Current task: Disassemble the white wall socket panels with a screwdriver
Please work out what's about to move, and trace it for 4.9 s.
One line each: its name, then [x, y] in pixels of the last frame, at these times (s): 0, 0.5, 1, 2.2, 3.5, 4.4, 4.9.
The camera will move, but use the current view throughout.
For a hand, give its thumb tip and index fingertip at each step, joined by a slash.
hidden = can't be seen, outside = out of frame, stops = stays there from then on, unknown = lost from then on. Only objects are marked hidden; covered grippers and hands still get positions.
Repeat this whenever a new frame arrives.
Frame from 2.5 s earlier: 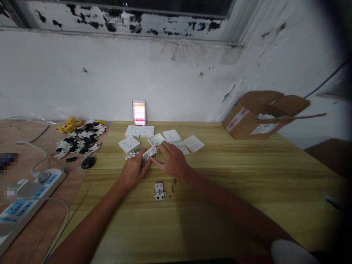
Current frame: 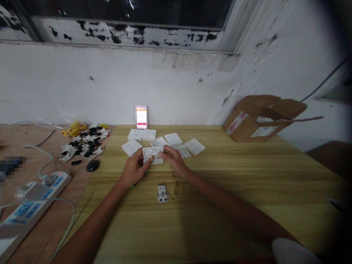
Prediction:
white wall socket panel: [153, 155] [153, 156] [158, 152] [162, 149] [165, 156] [167, 157] [168, 158]
small dark-handled screwdriver: hidden hidden [147, 166] [140, 155] [145, 156] [148, 154] [149, 156]
left hand: [152, 159]/[146, 160] [152, 159]/[149, 159] [147, 161]/[146, 163] [140, 155]/[138, 158] [147, 155]/[149, 153] [147, 157]/[151, 152] [147, 158]/[152, 154]
right hand: [158, 154]/[160, 155] [159, 154]/[158, 155] [164, 149]/[164, 149] [168, 148]/[168, 141] [166, 149]/[165, 145] [167, 152]/[163, 147] [167, 154]/[163, 149]

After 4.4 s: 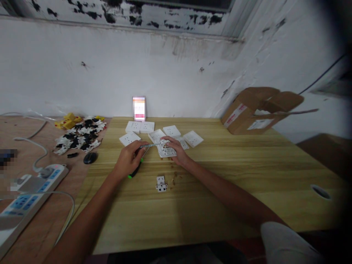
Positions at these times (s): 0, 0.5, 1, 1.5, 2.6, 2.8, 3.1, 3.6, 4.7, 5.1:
small dark-handled screwdriver: [147, 146] [149, 148] [148, 146] [149, 150] [150, 154] [150, 153] [150, 154] hidden [149, 153] [150, 153]
left hand: [146, 149]/[150, 145] [147, 151]/[151, 147] [145, 150]/[150, 145] [148, 153]/[153, 147] [151, 154]/[153, 151] stops

